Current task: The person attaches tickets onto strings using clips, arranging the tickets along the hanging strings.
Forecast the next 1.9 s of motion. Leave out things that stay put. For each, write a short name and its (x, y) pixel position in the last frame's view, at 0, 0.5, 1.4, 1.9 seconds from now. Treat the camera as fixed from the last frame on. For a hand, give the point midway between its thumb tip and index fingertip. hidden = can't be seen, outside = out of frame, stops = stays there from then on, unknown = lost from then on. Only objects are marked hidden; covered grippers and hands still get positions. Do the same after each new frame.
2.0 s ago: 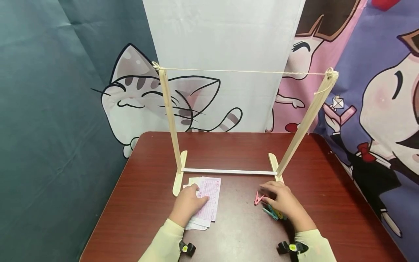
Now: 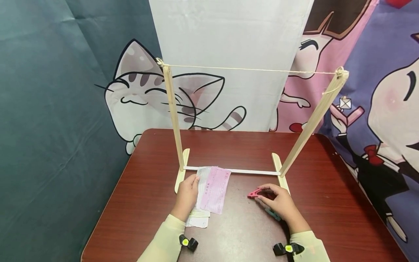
pink paper ticket: (215, 190) (230, 213) stops
white paper ticket: (202, 186) (198, 165) (192, 102) (190, 101)
red clothespin: (254, 194) (259, 182) (204, 62) (187, 64)
left hand: (199, 179) (189, 159) (178, 87) (176, 85)
right hand: (258, 195) (261, 180) (208, 55) (187, 54)

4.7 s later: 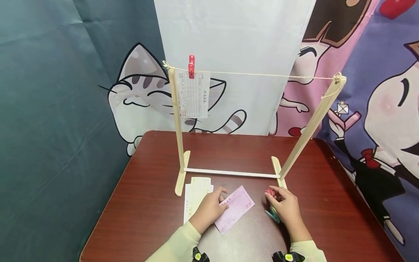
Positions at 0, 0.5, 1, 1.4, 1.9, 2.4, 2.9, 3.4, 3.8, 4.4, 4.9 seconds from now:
pink paper ticket: (234, 209) (228, 176) (219, 116) (218, 102) stops
red clothespin: (270, 193) (269, 175) (250, 90) (227, 63) (219, 69) stops
light blue clothespin: (272, 215) (272, 215) (272, 215) (272, 215) (272, 215) (272, 215) (272, 215) (272, 215) (270, 215) (265, 204) (266, 199)
yellow clothespin: (278, 214) (278, 214) (278, 214) (278, 214) (278, 214) (278, 214) (278, 214) (278, 214) (278, 214) (272, 205) (272, 200)
left hand: (228, 202) (217, 176) (208, 119) (208, 106) (206, 103) (206, 104) (198, 110) (205, 171) (206, 188) (205, 188) (201, 179)
right hand: (268, 193) (269, 173) (253, 89) (230, 56) (219, 60) (218, 58) (249, 74) (263, 187) (268, 215) (263, 204) (266, 200)

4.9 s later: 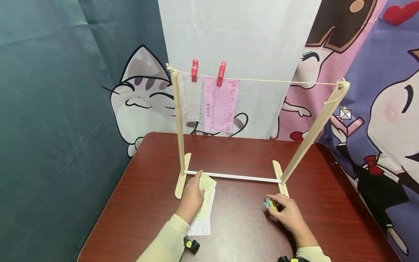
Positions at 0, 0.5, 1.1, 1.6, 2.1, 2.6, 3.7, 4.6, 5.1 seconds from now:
yellow paper ticket: (207, 195) (207, 195) (214, 189) (234, 148) (247, 118) (247, 113) (245, 112) (246, 107) (246, 107)
light blue clothespin: (267, 204) (271, 202) (273, 194) (280, 141) (264, 83) (250, 73) (248, 77) stops
left hand: (202, 181) (203, 183) (209, 177) (223, 135) (233, 98) (235, 93) (234, 94) (205, 176) (203, 190)
right hand: (267, 204) (273, 201) (278, 192) (287, 141) (273, 76) (255, 65) (251, 66) (270, 183) (265, 202)

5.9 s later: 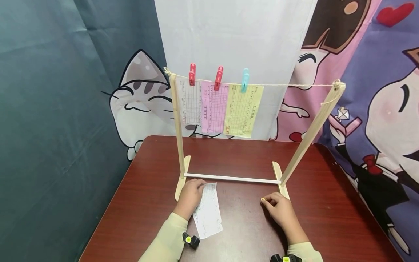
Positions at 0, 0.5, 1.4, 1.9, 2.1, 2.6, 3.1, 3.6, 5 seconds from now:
white paper ticket: (209, 207) (212, 201) (229, 172) (262, 132) (269, 123) (273, 119) (271, 118) (270, 119) (272, 112)
yellow clothespin: (264, 200) (268, 199) (274, 163) (286, 97) (287, 80) (280, 80) (278, 81) stops
left hand: (205, 186) (206, 183) (224, 155) (253, 110) (259, 100) (262, 94) (262, 93) (263, 95) (201, 190)
right hand: (264, 202) (268, 193) (278, 161) (292, 97) (294, 76) (284, 74) (280, 76) (283, 73) (288, 215)

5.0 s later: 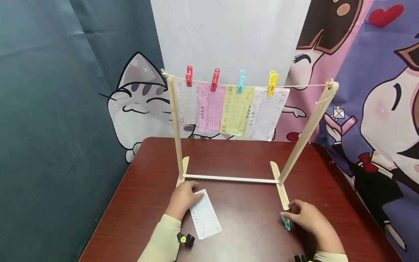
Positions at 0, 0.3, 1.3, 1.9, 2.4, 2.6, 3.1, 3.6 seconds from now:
white paper ticket: (205, 215) (206, 215) (207, 208) (204, 203) (223, 187) (240, 168) (289, 128) (301, 117)
light blue clothespin: (286, 223) (286, 221) (287, 216) (288, 219) (300, 183) (311, 155) (319, 90) (310, 79)
left hand: (200, 191) (198, 197) (206, 190) (204, 181) (218, 176) (233, 159) (280, 108) (291, 95)
right hand: (286, 213) (279, 215) (284, 213) (284, 209) (306, 181) (319, 152) (333, 82) (320, 70)

